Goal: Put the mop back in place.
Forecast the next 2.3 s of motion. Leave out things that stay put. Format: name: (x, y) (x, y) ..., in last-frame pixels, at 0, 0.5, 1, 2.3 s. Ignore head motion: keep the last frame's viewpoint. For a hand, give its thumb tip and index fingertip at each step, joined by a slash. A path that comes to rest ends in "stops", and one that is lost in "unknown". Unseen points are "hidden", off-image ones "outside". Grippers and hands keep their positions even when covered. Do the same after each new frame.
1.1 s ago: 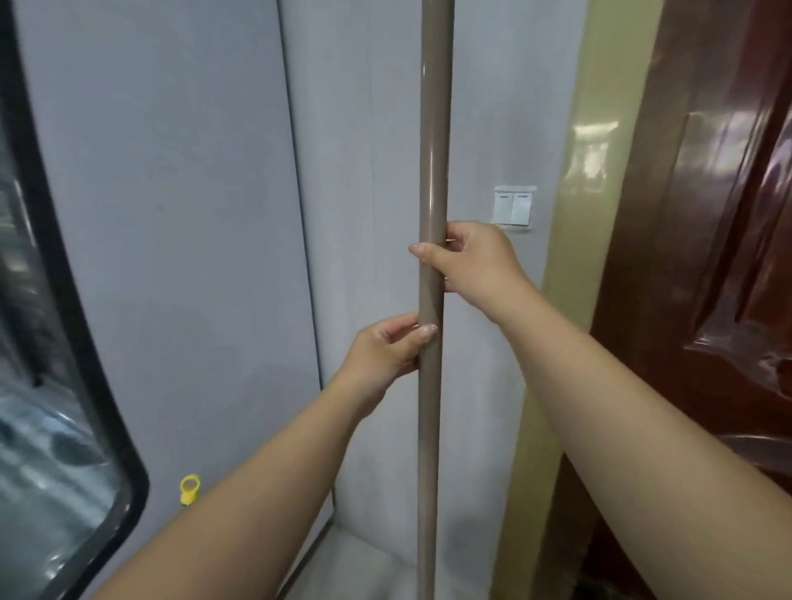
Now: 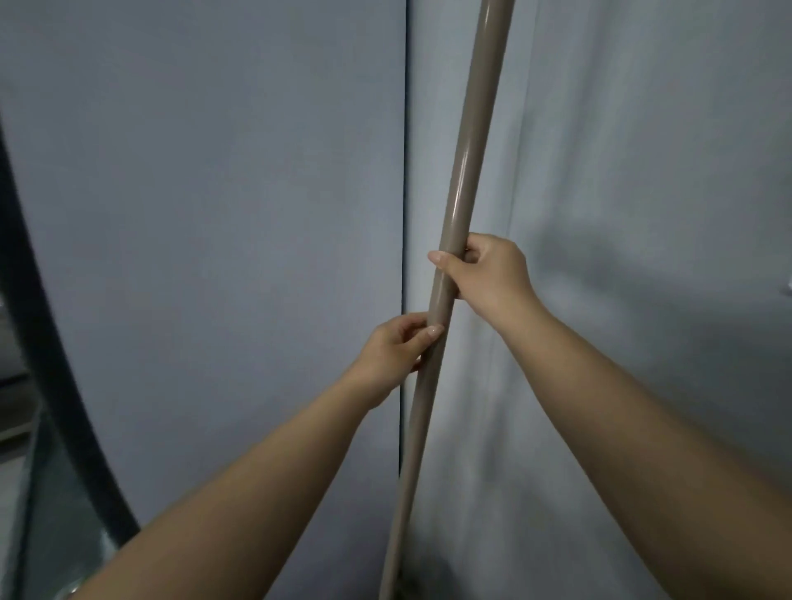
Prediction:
mop with tan pole and blue grip: (442, 301) (413, 287) (363, 293) (448, 419)
left hand: (437, 323)/(447, 321) (415, 305)/(430, 301) (366, 314)/(380, 311) (437, 430)/(435, 427)
right hand: (426, 247)/(434, 253) (398, 240)/(410, 251) (340, 243)/(351, 250) (438, 410)/(441, 417)

